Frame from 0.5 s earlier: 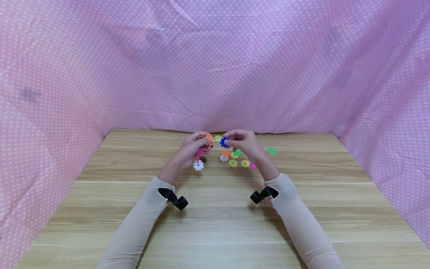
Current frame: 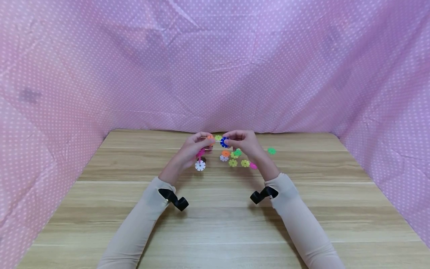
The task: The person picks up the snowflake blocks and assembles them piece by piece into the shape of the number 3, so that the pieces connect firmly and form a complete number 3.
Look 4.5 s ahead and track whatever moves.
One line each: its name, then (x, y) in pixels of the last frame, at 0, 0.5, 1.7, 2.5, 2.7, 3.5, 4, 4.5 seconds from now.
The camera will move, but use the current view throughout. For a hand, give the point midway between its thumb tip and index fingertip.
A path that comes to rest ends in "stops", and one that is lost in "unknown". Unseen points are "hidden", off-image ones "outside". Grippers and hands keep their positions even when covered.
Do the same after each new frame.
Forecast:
right hand: (223, 139) (223, 140) (224, 139) (224, 138) (225, 136) (224, 139) (242, 147) (251, 162)

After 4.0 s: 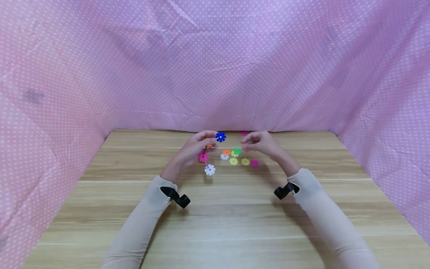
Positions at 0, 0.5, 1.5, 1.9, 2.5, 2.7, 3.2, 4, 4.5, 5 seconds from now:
multicolored snowflake block chain: (204, 156) (204, 157) (205, 157) (205, 157) (206, 158) (206, 157) (204, 157) (209, 162) (209, 162) (212, 164)
pink snowflake block: (254, 163) (254, 163) (254, 162) (249, 156) (229, 136) (227, 135) stops
right hand: (242, 145) (251, 160) (253, 165) (248, 156) (227, 136) (225, 135) (224, 137) stops

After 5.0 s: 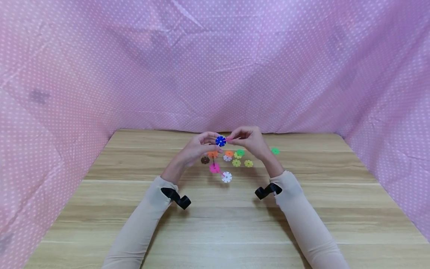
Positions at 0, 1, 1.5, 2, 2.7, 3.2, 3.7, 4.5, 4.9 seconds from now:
blue snowflake block: (221, 141) (216, 148) stops
pink snowflake block: (228, 140) (223, 145) stops
yellow snowflake block: (249, 163) (249, 163) (249, 163) (248, 163) (243, 154) (232, 140) (230, 141) (227, 142) (226, 143)
right hand: (227, 141) (229, 147) (245, 160) (247, 165) (242, 154) (232, 139) (231, 140) (228, 141) (227, 141)

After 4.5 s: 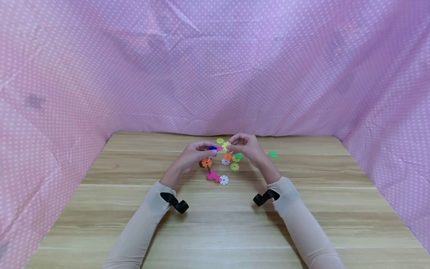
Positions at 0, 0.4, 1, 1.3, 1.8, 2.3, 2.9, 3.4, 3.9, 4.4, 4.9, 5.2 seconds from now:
multicolored snowflake block chain: (210, 171) (210, 172) (213, 178) (214, 178) (217, 178) (216, 179) (213, 178) stops
blue snowflake block: (212, 150) (212, 151) (212, 157) (213, 157) (214, 160) (209, 161) (206, 160) stops
pink snowflake block: (219, 149) (219, 150) (217, 153) (218, 152) (218, 154) (215, 155) (212, 154) (211, 154) stops
yellow snowflake block: (226, 146) (225, 147) (223, 149) (223, 150) (223, 150) (219, 150) (216, 149) (215, 149) stops
yellow snowflake block: (234, 167) (234, 167) (234, 167) (234, 167) (234, 167) (234, 167) (234, 167) (234, 167) (236, 166) (233, 162) (225, 147) (221, 145)
right hand: (227, 145) (225, 145) (223, 147) (223, 148) (223, 148) (224, 152) (236, 163) (234, 167) (236, 168) (232, 162) (225, 147) (222, 146)

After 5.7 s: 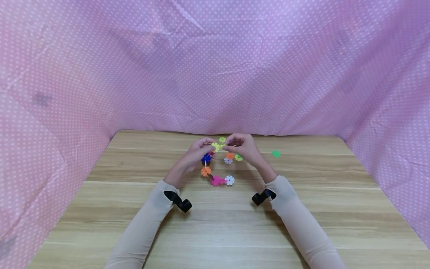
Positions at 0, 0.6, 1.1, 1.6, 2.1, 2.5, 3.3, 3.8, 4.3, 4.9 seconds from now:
green snowflake block: (241, 157) (241, 157) (241, 157) (241, 157) (241, 157) (241, 157) (241, 157) (241, 154) (242, 155) (238, 147)
right hand: (223, 147) (223, 148) (223, 148) (222, 148) (222, 148) (229, 143) (243, 150) (240, 155) (240, 157) (236, 148)

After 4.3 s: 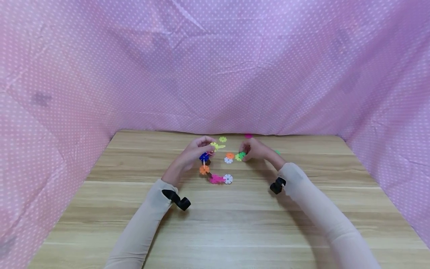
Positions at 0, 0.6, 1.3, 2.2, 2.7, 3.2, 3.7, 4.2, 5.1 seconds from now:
green snowflake block: (243, 155) (238, 147) (230, 145) (227, 146) stops
right hand: (240, 157) (236, 148) (230, 144) (228, 145) (228, 146) (229, 145) (228, 144) (227, 145) (231, 148)

